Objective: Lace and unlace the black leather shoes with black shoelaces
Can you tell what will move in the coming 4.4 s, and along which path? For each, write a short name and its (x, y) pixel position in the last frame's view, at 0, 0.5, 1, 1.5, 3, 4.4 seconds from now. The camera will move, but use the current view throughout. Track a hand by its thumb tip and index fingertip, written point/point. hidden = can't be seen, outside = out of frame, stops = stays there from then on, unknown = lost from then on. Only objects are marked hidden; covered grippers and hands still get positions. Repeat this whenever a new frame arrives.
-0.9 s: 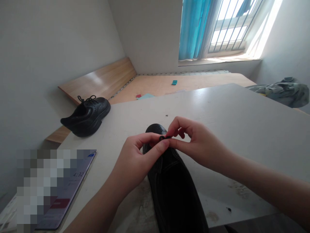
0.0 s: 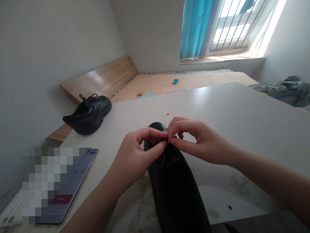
black leather shoe: (174, 180) (175, 179) (175, 179) (176, 179) (177, 177) (179, 175)
left hand: (166, 142)/(168, 137) (162, 144)/(166, 139) (161, 142)/(165, 143) (163, 140)/(169, 144) (161, 146)/(152, 152) (160, 140)/(156, 151)
right hand: (171, 140)/(171, 143) (167, 141)/(170, 144) (167, 135)/(169, 146) (168, 138)/(169, 142) (173, 128)/(173, 135) (171, 130)/(169, 136)

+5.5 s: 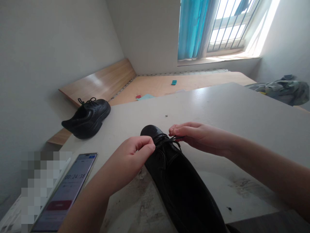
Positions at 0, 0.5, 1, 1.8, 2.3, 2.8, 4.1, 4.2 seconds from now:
black leather shoe: (178, 179) (173, 178) (172, 174) (237, 103) (140, 113) (115, 123) (87, 119) (85, 117)
black leather shoe: (87, 120) (87, 120) (87, 120) (87, 120) (83, 116) (85, 117) (70, 122) (59, 118)
black shoelace: (163, 141) (96, 99) stops
left hand: (155, 144)/(144, 157) (138, 125)/(138, 137) (131, 123)/(133, 134) (137, 127)/(140, 139) (94, 127)/(76, 119) (94, 130)/(82, 121) (77, 128)/(73, 126) (64, 129)/(62, 120)
right hand: (171, 133)/(172, 140) (191, 143)/(192, 146) (188, 213)/(207, 228) (246, 107)/(256, 110) (152, 120)/(161, 122) (120, 129)/(128, 128) (93, 129)/(95, 121) (89, 129)/(90, 121)

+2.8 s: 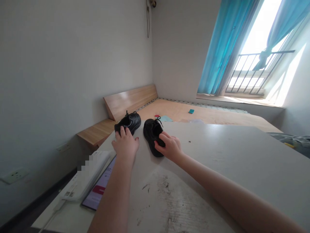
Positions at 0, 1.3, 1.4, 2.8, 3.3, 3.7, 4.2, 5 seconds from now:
black leather shoe: (155, 136) (135, 128) (134, 126) (141, 128) stops
black leather shoe: (128, 125) (119, 126) (117, 122) (210, 179) (208, 178) (208, 178) (208, 178) (207, 180)
black shoelace: (130, 114) (130, 114) (130, 114) (130, 114) (195, 161) (196, 161) (200, 162) (204, 160)
left hand: (136, 137)/(128, 128) (124, 132)/(121, 130) (118, 131)/(119, 124) (200, 158)/(195, 161) (196, 158)/(199, 161) (198, 156)/(196, 159) (198, 153)/(204, 158) (199, 160)/(203, 159)
right hand: (155, 142)/(160, 143) (132, 136)/(134, 130) (129, 135)/(130, 129) (209, 161)/(197, 150) (212, 157)/(205, 156) (213, 157)/(212, 166) (221, 159)/(224, 173) (215, 154)/(208, 158)

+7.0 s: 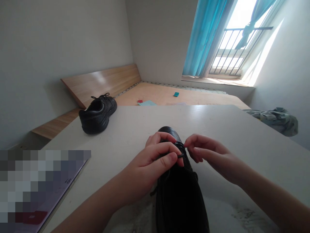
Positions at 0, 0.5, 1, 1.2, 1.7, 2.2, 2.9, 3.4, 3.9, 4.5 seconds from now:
black shoelace: (179, 151) (173, 152) (184, 151) (185, 154) (189, 155) (183, 158) (170, 165) (172, 151) (184, 145) (183, 149)
right hand: (191, 149)/(185, 150) (184, 153)/(188, 158) (189, 147)/(191, 153) (188, 151)/(191, 157) (193, 142)/(201, 151) unknown

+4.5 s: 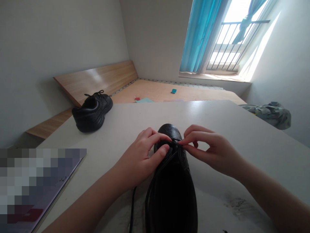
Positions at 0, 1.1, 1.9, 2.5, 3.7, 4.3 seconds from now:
black shoelace: (176, 143) (192, 144) (173, 143) (170, 141) (152, 140) (154, 169)
left hand: (167, 145)/(172, 143) (163, 143)/(170, 144) (159, 144)/(163, 145) (159, 143)/(162, 147) (133, 136)/(141, 123) unknown
right hand: (184, 147)/(182, 149) (224, 122)/(206, 132) (180, 146)/(174, 144) (180, 145)/(174, 140) (178, 145)/(170, 144) (177, 146)/(177, 145)

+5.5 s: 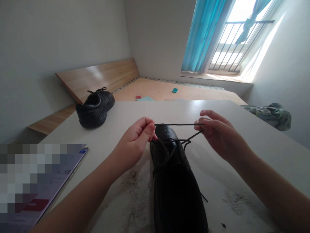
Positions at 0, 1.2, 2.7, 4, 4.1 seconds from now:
black shoelace: (178, 126) (185, 125) (172, 130) (181, 133) (183, 132)
left hand: (155, 124)/(155, 133) (155, 131)/(154, 142) (161, 135)/(167, 141) (179, 161)/(196, 134) (180, 163)/(195, 132)
right hand: (202, 119)/(201, 115) (219, 112)/(229, 130) (186, 139)/(175, 131) (187, 140)/(177, 138) (191, 137)/(180, 131)

